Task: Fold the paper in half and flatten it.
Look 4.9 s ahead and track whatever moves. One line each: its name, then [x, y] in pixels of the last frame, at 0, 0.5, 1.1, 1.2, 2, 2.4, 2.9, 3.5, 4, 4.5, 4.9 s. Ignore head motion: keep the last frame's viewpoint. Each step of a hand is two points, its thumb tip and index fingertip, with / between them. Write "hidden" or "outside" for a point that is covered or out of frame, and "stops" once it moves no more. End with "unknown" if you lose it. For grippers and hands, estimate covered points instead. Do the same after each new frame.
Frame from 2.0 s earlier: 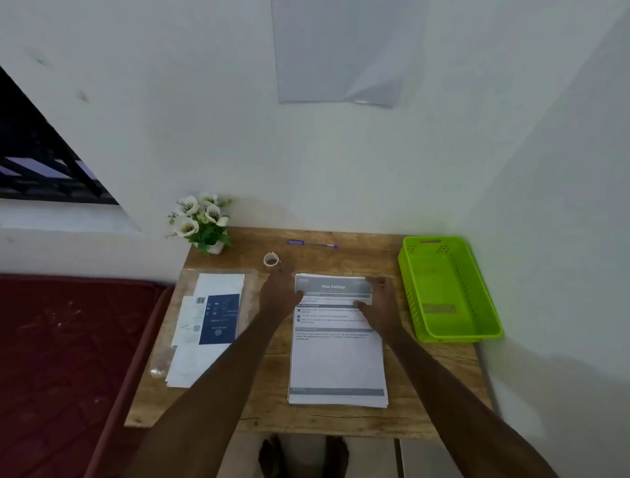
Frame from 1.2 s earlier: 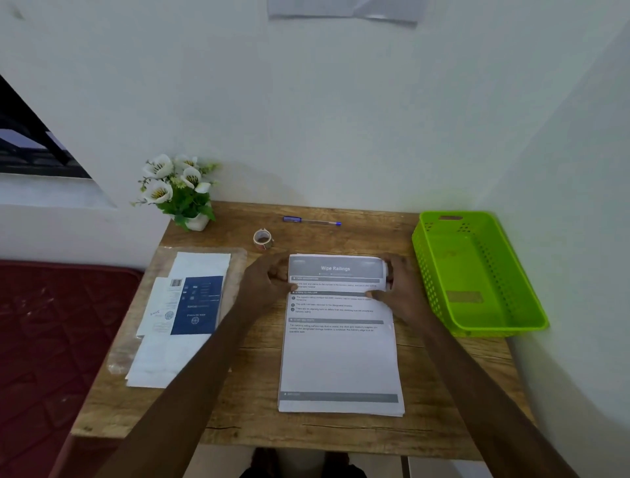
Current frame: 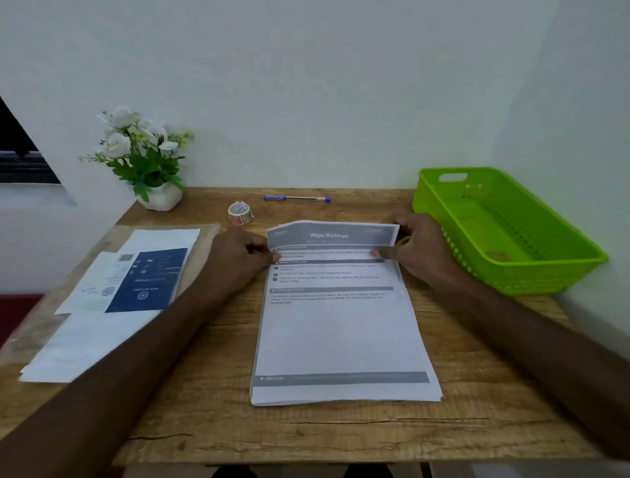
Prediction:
printed paper sheet: [339, 304] [339, 313] [346, 314] [346, 316] [345, 311] [344, 312] [336, 287] [336, 274] [335, 276] [334, 273] [329, 276]
left hand: [278, 255]/[278, 246] [272, 263]/[285, 250] [282, 266]/[290, 247] [300, 273]/[297, 247] [288, 291]/[285, 257] [289, 292]/[283, 254] [280, 251]/[270, 241] [275, 246]/[273, 233] [274, 257]/[280, 247] [264, 257]/[280, 254] [305, 263]/[305, 234]
right hand: [371, 257]/[382, 240] [381, 265]/[367, 256] [396, 284]/[361, 252] [368, 280]/[344, 248] [369, 282]/[377, 258] [371, 294]/[382, 260] [377, 257]/[382, 240] [381, 246]/[384, 236] [383, 257]/[378, 249] [408, 260]/[380, 254] [350, 259]/[349, 238]

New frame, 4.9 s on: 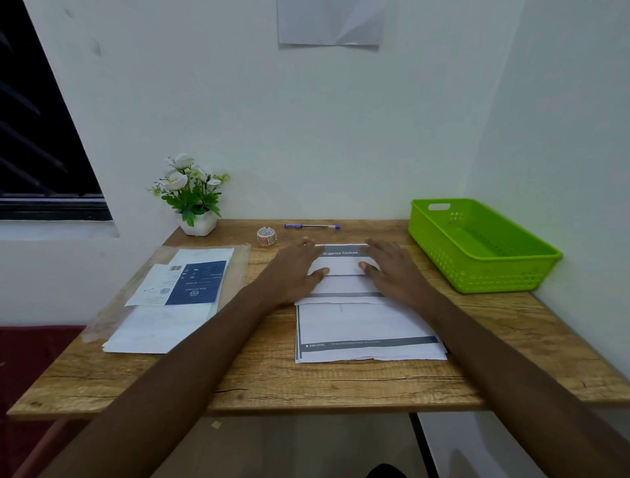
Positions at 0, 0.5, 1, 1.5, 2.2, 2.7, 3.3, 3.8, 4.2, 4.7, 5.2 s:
printed paper sheet: [345, 280] [343, 277] [343, 281] [348, 280] [350, 280] [349, 266] [344, 262] [341, 268] stops
left hand: [326, 267]/[324, 247] [335, 281]/[328, 258] [320, 273]/[308, 252] [310, 276]/[302, 253] [309, 272]/[299, 251] [302, 242]/[300, 238] [299, 252]/[301, 242] [286, 267]/[306, 263] [329, 273]/[327, 251] [336, 279]/[321, 256] [325, 277]/[302, 256]
right hand: [362, 265]/[360, 250] [347, 278]/[353, 255] [363, 271]/[378, 254] [376, 278]/[383, 257] [378, 279]/[380, 255] [391, 251]/[392, 237] [390, 257]/[388, 252] [369, 272]/[380, 270] [344, 276]/[344, 252] [340, 280]/[347, 256] [354, 275]/[371, 255]

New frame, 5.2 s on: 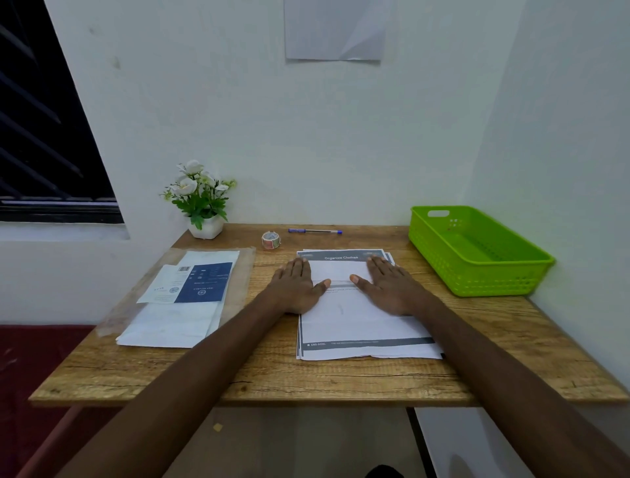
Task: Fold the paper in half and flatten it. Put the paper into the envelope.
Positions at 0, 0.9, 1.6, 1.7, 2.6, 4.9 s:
white envelope: hidden hidden [172, 325] [167, 329] [169, 327] [112, 408]
left hand: [327, 280]/[305, 259] [274, 286]/[269, 262] [136, 358]/[149, 310] [131, 365]/[143, 319] [136, 354]/[141, 338] [79, 416]/[64, 383]
right hand: [354, 278]/[371, 259] [297, 291]/[320, 260] [186, 354]/[198, 309] [183, 356]/[191, 319] [189, 349]/[194, 330] [146, 384]/[130, 367]

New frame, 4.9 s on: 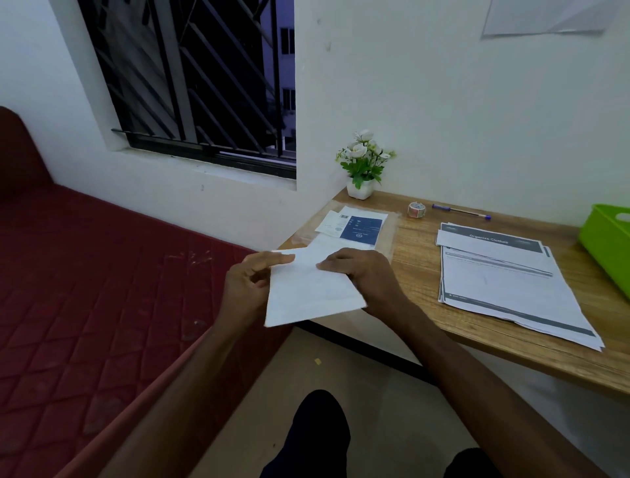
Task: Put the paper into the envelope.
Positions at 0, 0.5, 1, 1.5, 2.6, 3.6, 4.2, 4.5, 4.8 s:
white envelope: [308, 284] [334, 271] [347, 243] [401, 236] [460, 245] [454, 240] [453, 233] stops
left hand: [288, 282]/[288, 258] [288, 268]/[295, 253] [290, 252]/[308, 228] [378, 247]/[369, 222] [482, 278]/[484, 223] [470, 266]/[473, 211] [470, 261]/[476, 204] [472, 258]/[479, 202] [466, 255]/[474, 203]
right hand: [330, 277]/[322, 262] [326, 280]/[333, 251] [423, 215]/[392, 225] [468, 241]/[461, 228] [505, 244]/[495, 229] [513, 246]/[505, 231] [504, 237]/[501, 226] [503, 237]/[502, 225] [505, 237]/[529, 226]

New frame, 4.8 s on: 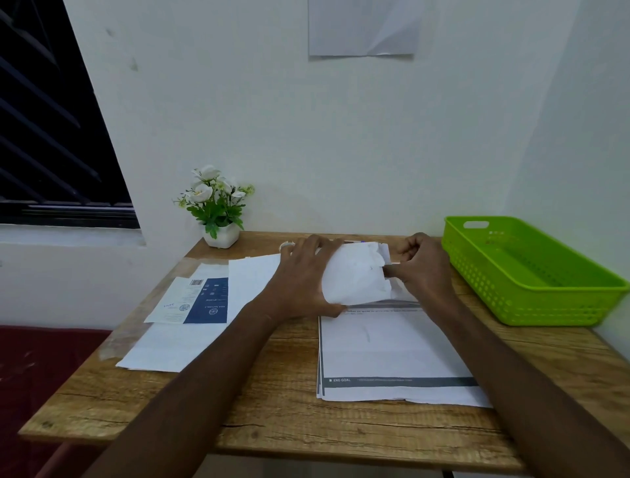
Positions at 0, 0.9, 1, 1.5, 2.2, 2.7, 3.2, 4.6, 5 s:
printed paper sheet: [403, 304] [403, 304] [403, 304] [403, 304] [403, 304] [403, 304] [376, 294] [371, 262] [383, 271]
white envelope: [325, 278] [334, 281] [337, 284] [342, 288] [326, 273] [301, 269] [291, 268] [285, 263] [302, 271]
left hand: [344, 308]/[340, 242] [353, 312]/[357, 236] [355, 314]/[362, 240] [355, 316]/[368, 245] [332, 302]/[338, 241] [308, 298]/[304, 243] [298, 297]/[296, 244] [294, 294]/[291, 237] [312, 299]/[312, 245]
right hand: [378, 274]/[398, 258] [385, 227]/[348, 246] [384, 228]/[345, 247] [391, 233]/[345, 252] [401, 220]/[353, 245] [398, 279]/[420, 273] [390, 306]/[409, 283] [405, 254]/[405, 242] [389, 253]/[393, 244]

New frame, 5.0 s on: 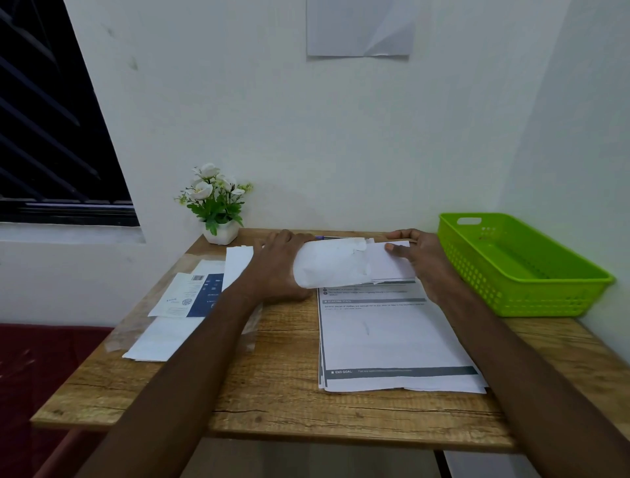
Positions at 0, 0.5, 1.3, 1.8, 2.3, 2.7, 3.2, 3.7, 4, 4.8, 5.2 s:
printed paper sheet: [379, 262] [371, 248] hidden hidden hidden hidden hidden hidden hidden hidden hidden
white envelope: [301, 266] [291, 257] [313, 264] [315, 269] [315, 269] [321, 279] [340, 280] [345, 280] [344, 286] stops
left hand: [311, 293]/[311, 240] [302, 286]/[296, 233] [328, 292]/[320, 236] [328, 294]/[325, 239] [330, 301]/[324, 236] [330, 310]/[335, 236] [327, 300]/[341, 269] [336, 281]/[337, 268] [334, 292]/[336, 275] [335, 291]/[335, 274] [314, 275]/[296, 251]
right hand: [385, 248]/[389, 240] [393, 254]/[393, 249] [378, 261]/[374, 256] [377, 273]/[357, 265] [394, 230]/[391, 239] [360, 277]/[359, 262] [382, 282]/[390, 271] [388, 285]/[394, 272] [383, 271]/[404, 266] [394, 295]/[397, 279] [392, 301]/[397, 279]

